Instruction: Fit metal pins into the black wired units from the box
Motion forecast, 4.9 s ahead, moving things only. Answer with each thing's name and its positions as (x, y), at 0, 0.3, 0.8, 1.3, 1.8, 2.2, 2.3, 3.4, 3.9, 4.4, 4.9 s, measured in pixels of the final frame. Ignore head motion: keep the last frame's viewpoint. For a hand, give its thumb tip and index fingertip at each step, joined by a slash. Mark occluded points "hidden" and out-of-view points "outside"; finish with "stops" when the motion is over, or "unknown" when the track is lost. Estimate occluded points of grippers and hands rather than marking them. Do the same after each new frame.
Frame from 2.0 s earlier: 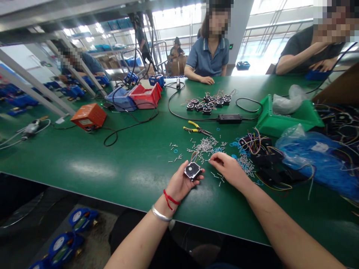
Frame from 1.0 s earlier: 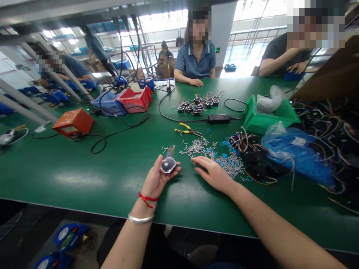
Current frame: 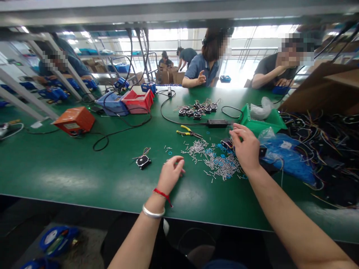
black wired unit: hidden hidden (194, 160) (197, 166) (194, 165) (191, 162) (189, 161) (194, 163) (189, 163) (188, 163) (196, 161)
blue rubber ring: hidden hidden hidden hidden (208, 150) (197, 163) (197, 164) (195, 163) hidden hidden hidden
left hand: (184, 161)/(184, 159) (189, 161)/(200, 167) (191, 165)/(190, 161) (193, 165)/(191, 163) (194, 168)/(193, 164) (190, 165)/(190, 163) (189, 164)/(189, 163) (199, 175)/(194, 157) (192, 164)/(191, 158) (193, 167)/(190, 156) (203, 187)/(192, 151)
right hand: (234, 134)/(230, 135) (199, 165)/(193, 166) (195, 175)/(190, 172) (213, 158)/(214, 160) (211, 154)/(209, 155) (200, 162)/(198, 163) (200, 162)/(198, 163) (198, 164)/(195, 164) (197, 167)/(191, 156) (193, 172)/(190, 155) (200, 162)/(195, 154)

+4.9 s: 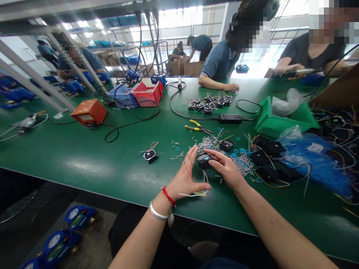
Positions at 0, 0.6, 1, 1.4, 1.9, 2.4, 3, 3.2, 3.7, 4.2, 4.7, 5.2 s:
black wired unit: (204, 160) (202, 166) (191, 157) (194, 157) (199, 160) (199, 160) (189, 155) (190, 156) (195, 158) (197, 159) (191, 156) (190, 162)
left hand: (211, 189)/(200, 149) (205, 174)/(205, 157) (188, 157)/(190, 155) (190, 159)/(194, 156) (196, 161)/(200, 158) (195, 161)/(199, 158) (186, 156)/(188, 153) (187, 157)/(188, 153) (195, 161)/(194, 155) (198, 163)/(192, 152) (188, 157)/(190, 154) (189, 159)/(195, 158)
right hand: (209, 162)/(204, 152) (205, 159)/(203, 166) (220, 158)/(220, 159) (214, 158)/(211, 158) (211, 158)/(211, 158) (210, 160)/(208, 161) (208, 162)/(206, 157) (209, 162)/(210, 164) (208, 161)/(205, 160) (203, 167)/(204, 169) (216, 160)/(217, 158) (217, 162)/(217, 164)

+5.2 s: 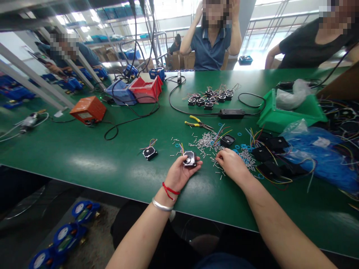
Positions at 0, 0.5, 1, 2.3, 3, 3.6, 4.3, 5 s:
black wired unit: (189, 159) (197, 165) (198, 166) (198, 168) (198, 170) (157, 162) (152, 158) (152, 158)
black wired unit: (227, 140) (227, 140) (227, 140) (227, 140) (227, 140) (227, 140) (167, 158) (170, 152)
left hand: (188, 156)/(194, 155) (197, 161)/(203, 159) (199, 162)/(204, 159) (198, 163)/(202, 162) (198, 164)/(204, 165) (157, 160)/(154, 160) (157, 151)/(165, 151) (162, 154)/(162, 149)
right hand: (217, 158)/(218, 160) (211, 155)/(209, 156) (208, 160)/(205, 162) (208, 158)/(205, 158) (207, 162)/(202, 163) (218, 151)/(216, 150) (177, 156)/(174, 146) (192, 145)/(192, 146)

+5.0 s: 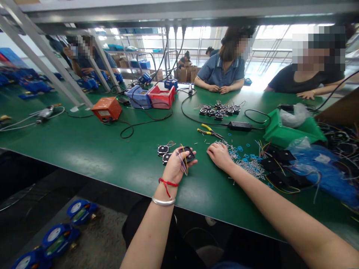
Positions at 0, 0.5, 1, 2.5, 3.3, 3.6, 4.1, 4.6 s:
black wired unit: (187, 155) (201, 163) (207, 164) (213, 163) (207, 159) (208, 165) stops
left hand: (190, 152)/(188, 149) (204, 158)/(203, 158) (214, 159)/(213, 156) (223, 174)/(219, 153) (208, 155)/(212, 154) (209, 157)/(218, 159) (209, 158)/(218, 161) (208, 157)/(214, 158)
right hand: (209, 150)/(208, 151) (216, 156)/(216, 157) (217, 162)/(215, 161) (222, 155)/(215, 162) (227, 154)/(225, 155) (224, 157)/(219, 155) (225, 158)/(220, 157) (222, 162)/(216, 156)

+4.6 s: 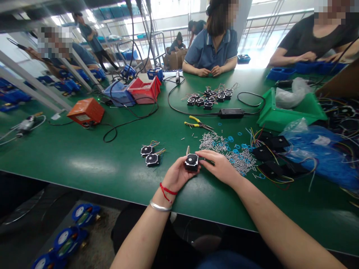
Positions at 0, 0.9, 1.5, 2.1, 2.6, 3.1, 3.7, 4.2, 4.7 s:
black wired unit: (192, 161) (194, 157) (188, 154) (191, 155) (190, 155) (187, 153) (186, 158) (192, 164) (195, 169)
left hand: (187, 157)/(195, 157) (189, 158)/(193, 153) (184, 156)/(185, 153) (190, 157)/(188, 151) (190, 157)/(186, 150) (184, 154)/(184, 150) (181, 155)/(188, 155) (188, 157)/(196, 160) (194, 160)/(201, 164)
right hand: (203, 161)/(196, 155) (203, 156)/(202, 157) (205, 158)/(204, 159) (198, 159)/(197, 162) (198, 159)/(197, 161) (200, 157)/(201, 155) (207, 158)/(207, 158) (208, 155)/(206, 155) (203, 161)/(201, 162)

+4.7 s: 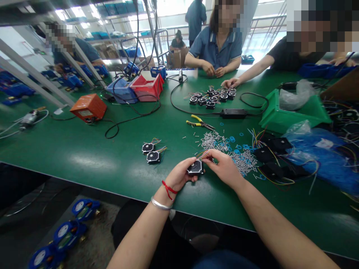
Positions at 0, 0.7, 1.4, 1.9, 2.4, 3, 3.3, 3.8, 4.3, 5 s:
black wired unit: (196, 168) (185, 162) (177, 159) (172, 157) (164, 146) stops
black wired unit: hidden hidden hidden hidden hidden (239, 146) (197, 165) (200, 162) (202, 164) (205, 165)
left hand: (195, 159)/(202, 163) (182, 143)/(189, 149) unknown
right hand: (205, 160)/(203, 161) (191, 144)/(189, 147) unknown

